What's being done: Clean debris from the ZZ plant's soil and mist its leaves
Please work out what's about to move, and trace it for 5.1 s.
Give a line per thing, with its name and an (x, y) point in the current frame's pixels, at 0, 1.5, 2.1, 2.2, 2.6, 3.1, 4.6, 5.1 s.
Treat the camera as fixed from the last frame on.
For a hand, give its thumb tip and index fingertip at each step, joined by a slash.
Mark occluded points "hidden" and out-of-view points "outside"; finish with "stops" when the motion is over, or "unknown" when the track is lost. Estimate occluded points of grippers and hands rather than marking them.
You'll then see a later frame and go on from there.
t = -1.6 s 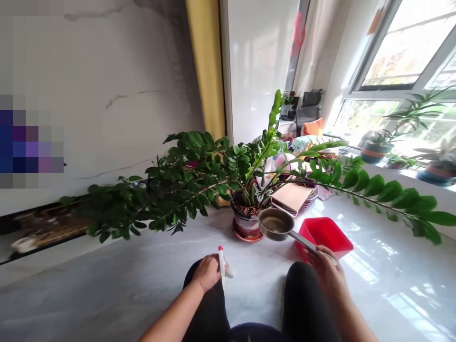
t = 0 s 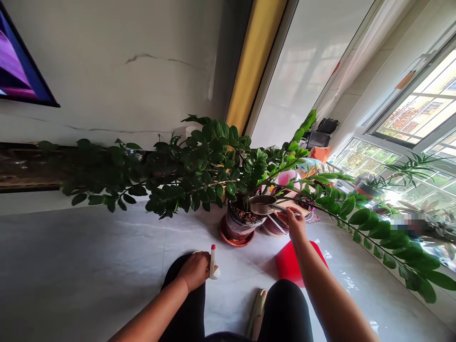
white spray bottle with red nozzle: (213, 264) (213, 264) (214, 261) (213, 262) (213, 262) (211, 261) (200, 262) (200, 261)
metal ladle with long handle: (266, 205) (261, 220) (239, 247) (238, 245) (236, 246) (233, 243) hidden hidden
left hand: (216, 265)/(214, 268) (214, 266)/(213, 268) (216, 263)/(222, 252) (216, 263)/(220, 254) (216, 262)/(217, 257) (214, 261)/(218, 251) (202, 265)/(207, 255) (202, 264)/(208, 254)
right hand: (286, 207)/(289, 209) (288, 240)/(288, 238) (272, 277)/(269, 271) (271, 278)/(267, 271) (264, 281)/(259, 264) (250, 277)/(249, 272) (227, 205)/(227, 208) (230, 200)/(230, 203)

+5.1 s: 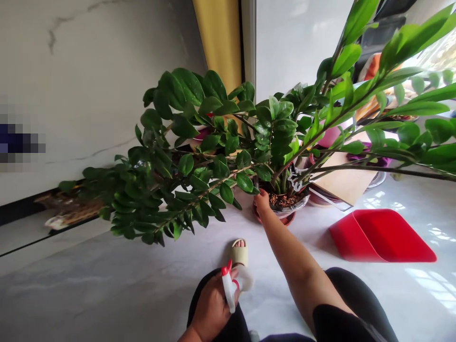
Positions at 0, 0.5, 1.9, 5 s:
right hand: (252, 188)/(254, 190) (250, 186)/(253, 193) (245, 188)/(250, 196) (300, 214)/(295, 215)

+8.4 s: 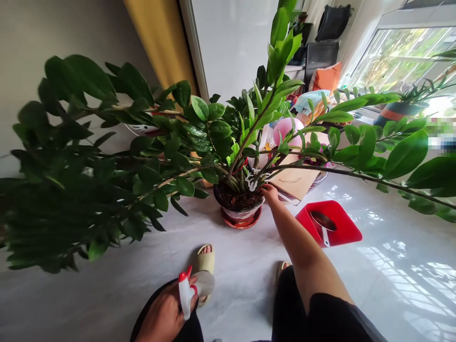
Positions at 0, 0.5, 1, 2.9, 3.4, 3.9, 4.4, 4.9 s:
white spray bottle with red nozzle: (192, 290) (191, 289) (192, 290) (200, 286) (200, 284) (199, 288) (196, 292) (191, 294)
dried brown leaf: hidden hidden (264, 190) (283, 189) (288, 185) (293, 182) stops
left hand: (193, 293)/(198, 280) (193, 292)/(198, 280) (195, 292)/(197, 278) (203, 289)/(207, 278) (204, 288)/(207, 276) (201, 289)/(204, 279) (200, 295)/(204, 289) (194, 297)/(198, 284)
right hand: (262, 189)/(261, 186) (260, 185)/(261, 190) (265, 188)/(263, 191) (288, 185)/(290, 191) unknown

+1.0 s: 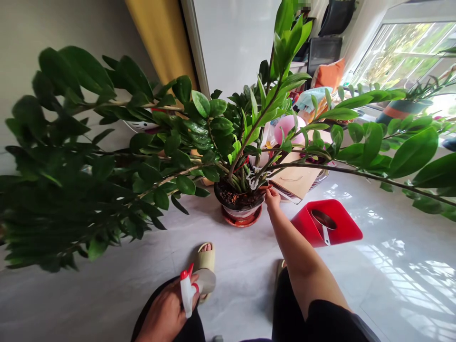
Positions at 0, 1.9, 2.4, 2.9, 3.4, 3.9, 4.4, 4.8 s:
white spray bottle with red nozzle: (193, 288) (201, 284) (201, 282) (200, 286) (197, 290) (193, 292) (196, 289) (201, 285)
dried brown leaf: (265, 188) (284, 187) (290, 183) (295, 180) stops
left hand: (196, 290)/(198, 276) (205, 287)/(208, 276) (205, 286)/(208, 274) (202, 287)/(205, 277) (201, 293)/(205, 286) (195, 295)/(199, 282) (198, 292)/(204, 282) (203, 292)/(207, 281)
right hand: (266, 186)/(263, 189) (290, 183)/(292, 189) unknown

